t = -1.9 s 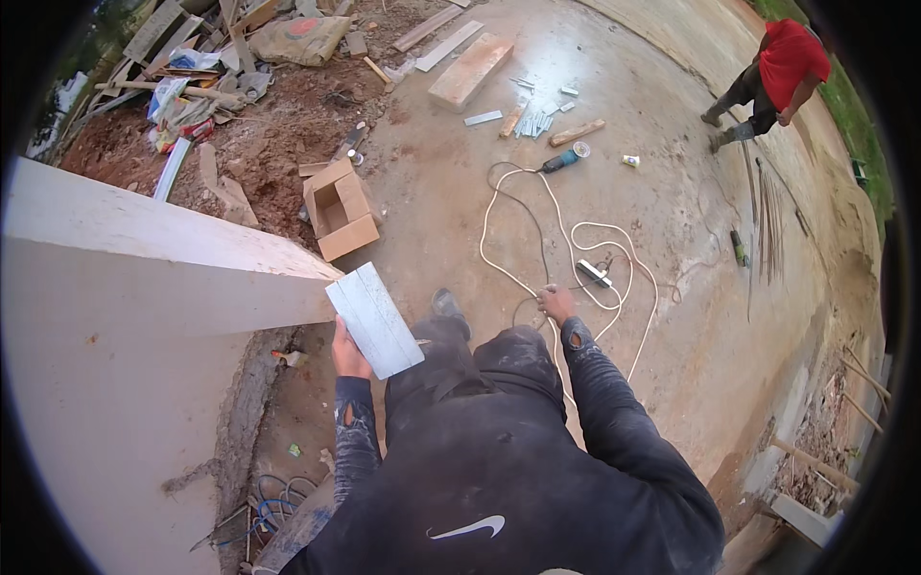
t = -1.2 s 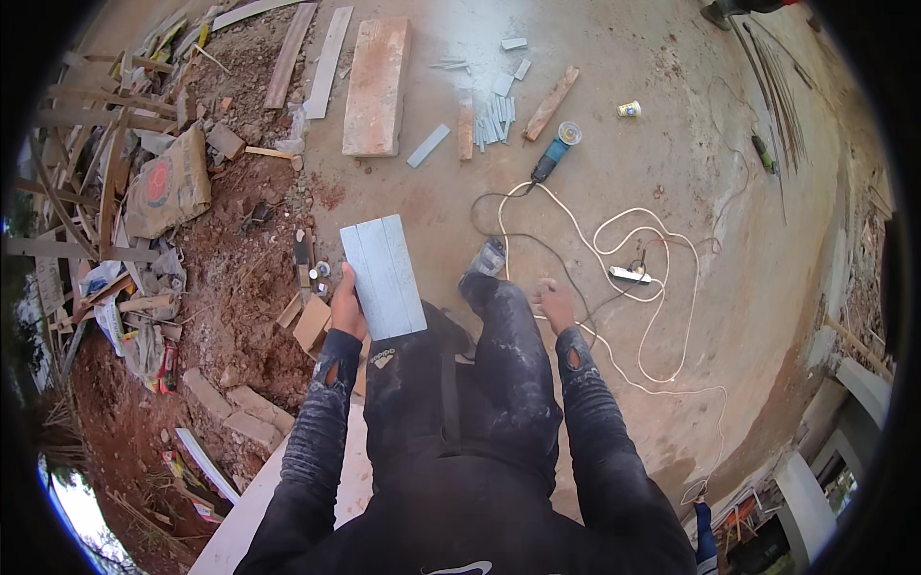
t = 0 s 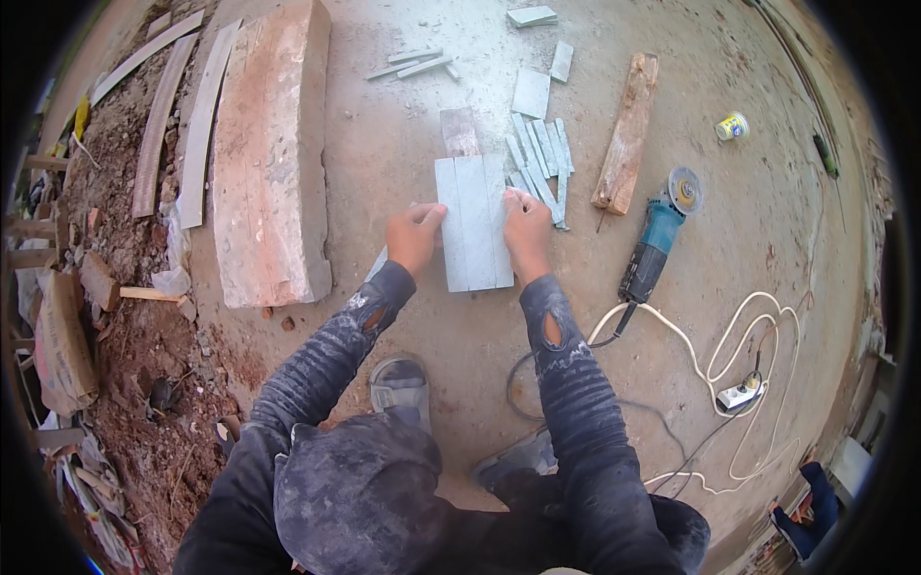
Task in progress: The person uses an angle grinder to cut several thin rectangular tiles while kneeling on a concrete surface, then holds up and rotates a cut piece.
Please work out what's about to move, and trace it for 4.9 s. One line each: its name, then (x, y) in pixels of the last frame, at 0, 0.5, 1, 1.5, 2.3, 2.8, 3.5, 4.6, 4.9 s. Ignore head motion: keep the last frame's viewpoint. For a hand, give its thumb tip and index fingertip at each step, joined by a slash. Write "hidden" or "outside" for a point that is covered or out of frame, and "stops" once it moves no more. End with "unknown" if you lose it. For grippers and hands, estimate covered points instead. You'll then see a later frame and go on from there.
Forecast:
teal corded angle grinder: (659, 237) (659, 237) (659, 237) (659, 237) (663, 227) (663, 225) (620, 212) (625, 235) (597, 228)
left hand: (443, 206)/(443, 210) (449, 205)/(449, 206) (454, 204)/(455, 207) (458, 211)/(455, 212) (434, 227)/(437, 237) (502, 312)/(498, 311) (564, 305)/(558, 273) (452, 221)/(445, 223) (463, 198)/(459, 201)
right hand: (510, 193)/(506, 191) (517, 190)/(517, 187) (521, 188)/(522, 184) (528, 187)/(525, 184) (628, 254)/(674, 264) (647, 241)/(640, 239) (559, 250)/(574, 234) (585, 264)/(594, 260) (563, 273)/(584, 255)

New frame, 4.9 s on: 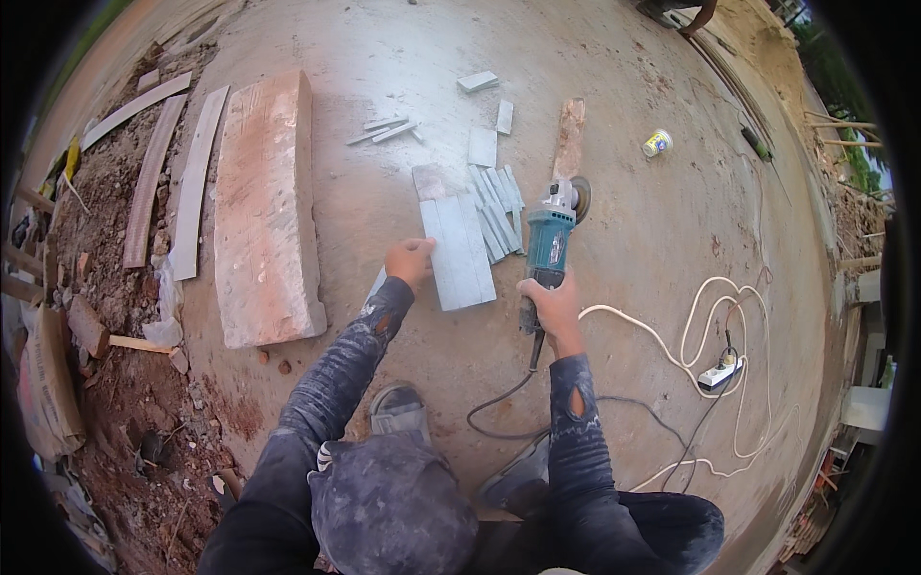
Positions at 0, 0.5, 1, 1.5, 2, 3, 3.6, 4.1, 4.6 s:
pale blue-grey rectangular tile with marked lines: (458, 252) (445, 252) (474, 240) (459, 242) stops
teal corded angle grinder: (548, 241) (461, 217) (438, 205) (428, 219) (433, 220) (434, 214) (434, 216) stops
left hand: (433, 239)/(429, 244) (425, 240)/(420, 246) (407, 252)/(414, 246) (411, 238)/(416, 235) stops
right hand: (526, 283)/(542, 268) (453, 268)/(480, 248) (426, 260)/(454, 243) (422, 268)/(450, 246) (423, 267)/(452, 246) (426, 265)/(460, 241) unknown

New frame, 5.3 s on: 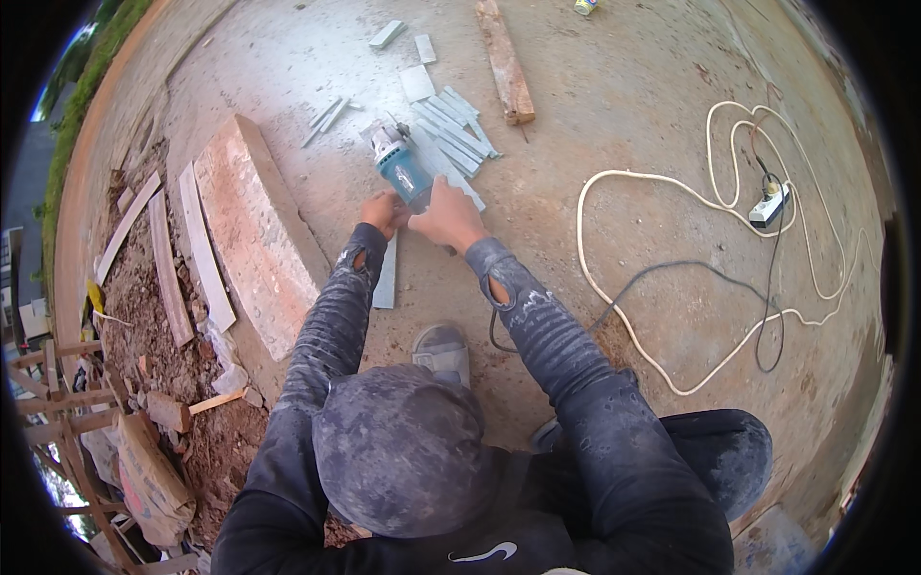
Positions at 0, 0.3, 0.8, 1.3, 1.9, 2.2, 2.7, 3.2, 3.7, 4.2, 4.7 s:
teal corded angle grinder: (403, 172) (406, 175) (409, 180) (417, 188) (424, 198) (433, 205) (439, 215) (446, 224) (453, 235) (464, 245) (469, 253)
right hand: (419, 220)/(442, 187) (423, 224)/(445, 192) (429, 230)/(449, 199) (433, 235)/(454, 207) (439, 244)/(461, 215) (446, 250)/(468, 222) (455, 262)/(476, 235) (461, 273)/(483, 245) (471, 285)/(490, 257) (482, 294)/(500, 264) (487, 302)/(506, 265)

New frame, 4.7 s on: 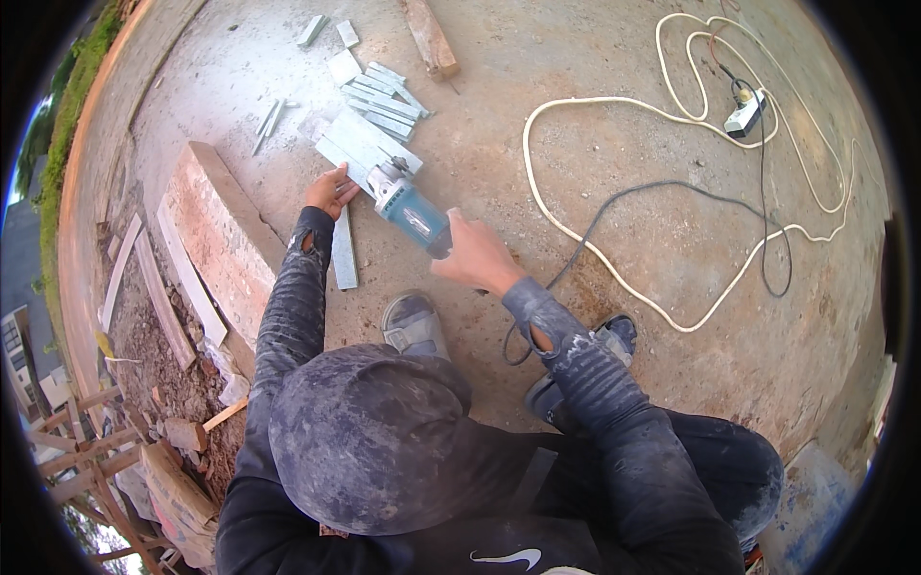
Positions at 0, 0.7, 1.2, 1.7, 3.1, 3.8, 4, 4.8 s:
teal corded angle grinder: (416, 216) (427, 221) (419, 217) (407, 206) (383, 182) (364, 168) (362, 165) (345, 152)
right hand: (443, 262)/(459, 221) (453, 266)/(465, 219) (450, 261)/(460, 220) (438, 250)/(451, 212) (411, 223)/(426, 191) (396, 209)/(410, 177) (389, 206)/(407, 176) (369, 191)/(388, 162)

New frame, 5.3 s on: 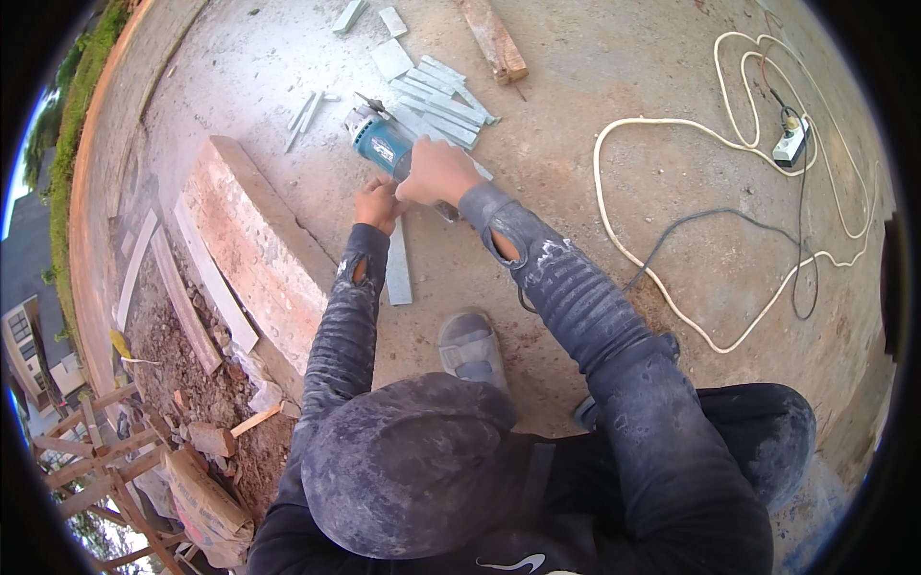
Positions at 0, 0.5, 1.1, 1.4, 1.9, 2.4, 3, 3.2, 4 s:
teal corded angle grinder: (384, 145) (385, 145) (389, 146) (391, 148) (392, 150) (394, 154) (403, 158) stops
right hand: (410, 191)/(430, 156) (406, 191)/(428, 155) (416, 194)/(434, 158) (419, 195)/(437, 161) (418, 202)/(440, 159) (419, 204)/(443, 160) (429, 204)/(448, 167) (431, 204)/(448, 167) (436, 208)/(453, 172)

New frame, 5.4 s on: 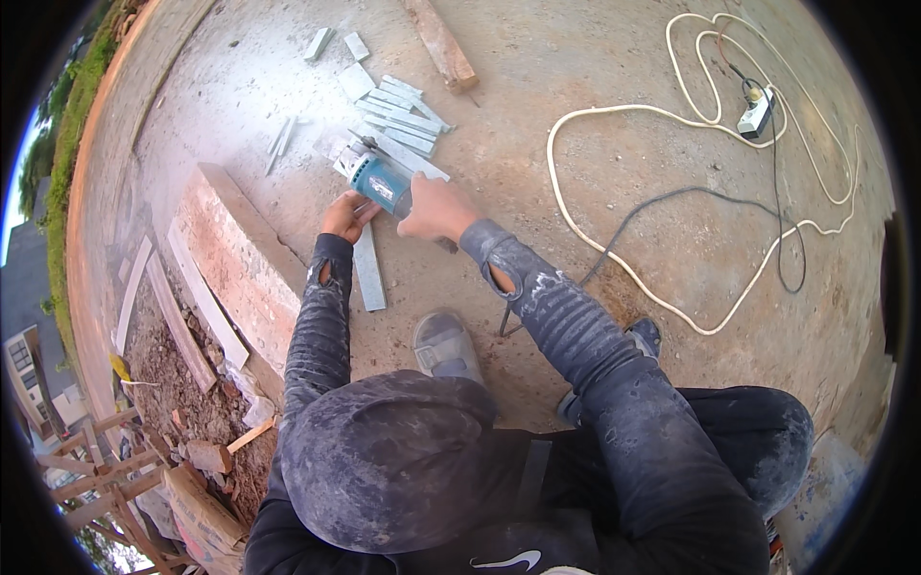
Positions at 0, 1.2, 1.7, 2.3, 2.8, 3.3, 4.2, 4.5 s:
teal corded angle grinder: (381, 183) (388, 188) (391, 191) (395, 194) (399, 195) (403, 198) (406, 201) (412, 204)

